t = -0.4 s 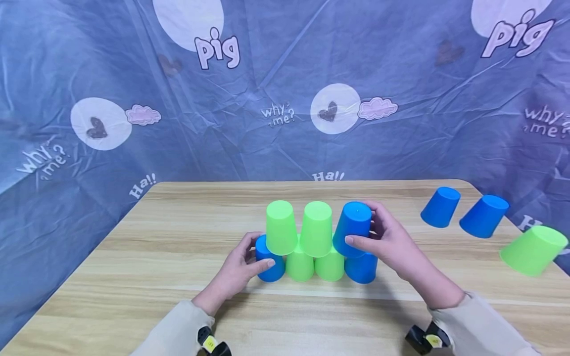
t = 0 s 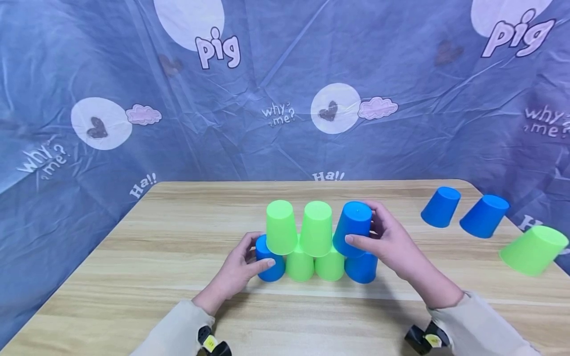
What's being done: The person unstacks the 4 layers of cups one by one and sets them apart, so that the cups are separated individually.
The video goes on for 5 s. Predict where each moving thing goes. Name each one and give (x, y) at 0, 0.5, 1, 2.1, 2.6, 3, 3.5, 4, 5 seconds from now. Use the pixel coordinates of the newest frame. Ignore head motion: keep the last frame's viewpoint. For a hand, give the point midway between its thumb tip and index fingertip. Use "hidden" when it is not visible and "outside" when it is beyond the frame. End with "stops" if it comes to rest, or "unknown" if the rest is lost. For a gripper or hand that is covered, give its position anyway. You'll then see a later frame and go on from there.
blue plastic cup: (353, 228) (355, 225) (372, 218) (448, 210) (469, 212) (473, 220) (477, 229) stops
right hand: (358, 219) (362, 215) (382, 206) (464, 204) (485, 203) unknown

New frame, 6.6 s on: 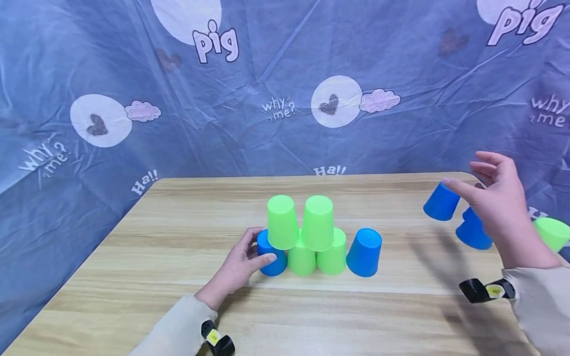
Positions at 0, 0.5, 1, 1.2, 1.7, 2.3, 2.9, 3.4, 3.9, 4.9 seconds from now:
green plastic cup: (318, 222) (318, 222) (318, 222) (318, 222) (318, 221) (317, 221) (317, 220) (325, 211) (339, 202) (397, 174)
right hand: (472, 163) (419, 172) (359, 195) (343, 205) (322, 214) (320, 216) (321, 214) (330, 205) (345, 194) (408, 166)

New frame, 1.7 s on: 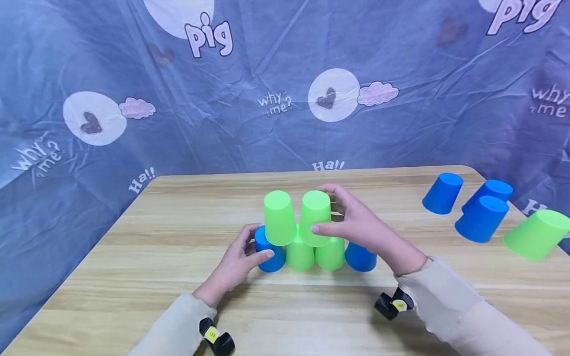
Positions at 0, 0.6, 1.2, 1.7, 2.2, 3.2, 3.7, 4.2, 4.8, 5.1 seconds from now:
green plastic cup: (315, 218) (315, 218) (314, 216) (322, 207) (336, 198) (394, 169) (414, 170) (424, 176) (426, 185) (426, 188)
right hand: (319, 210) (317, 212) (318, 211) (327, 201) (342, 190) (406, 160) (428, 162) (438, 167) (439, 178) (441, 180)

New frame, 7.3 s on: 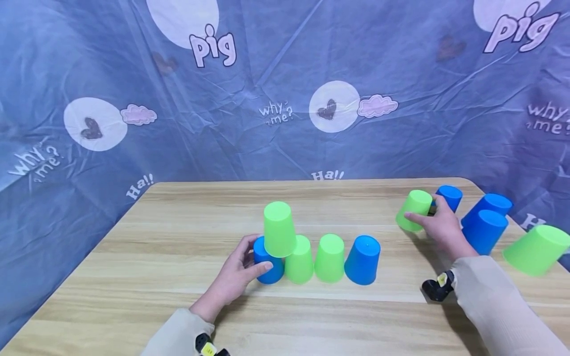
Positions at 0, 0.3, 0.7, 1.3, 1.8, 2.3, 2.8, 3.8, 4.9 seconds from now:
green plastic cup: (280, 229) (280, 229) (280, 229) (280, 229) (280, 229) (280, 229) (280, 229) (278, 229) (290, 221)
right hand: (427, 203) (428, 202) (435, 190) (426, 156) (365, 167) (303, 198) (280, 209) (276, 222) (289, 213)

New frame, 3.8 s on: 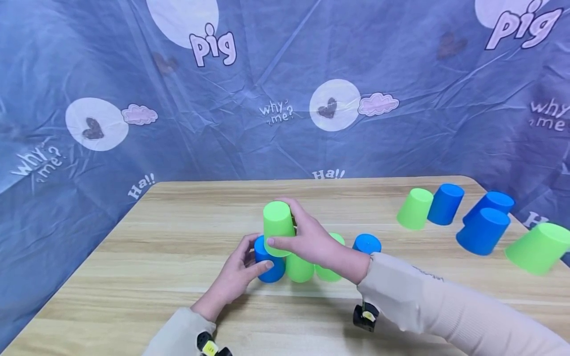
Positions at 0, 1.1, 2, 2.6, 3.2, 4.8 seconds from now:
green plastic cup: (279, 228) (291, 220) (331, 213) (352, 216) (393, 220) hidden
right hand: (276, 221) (289, 212) (334, 203) (357, 206) (399, 212) unknown

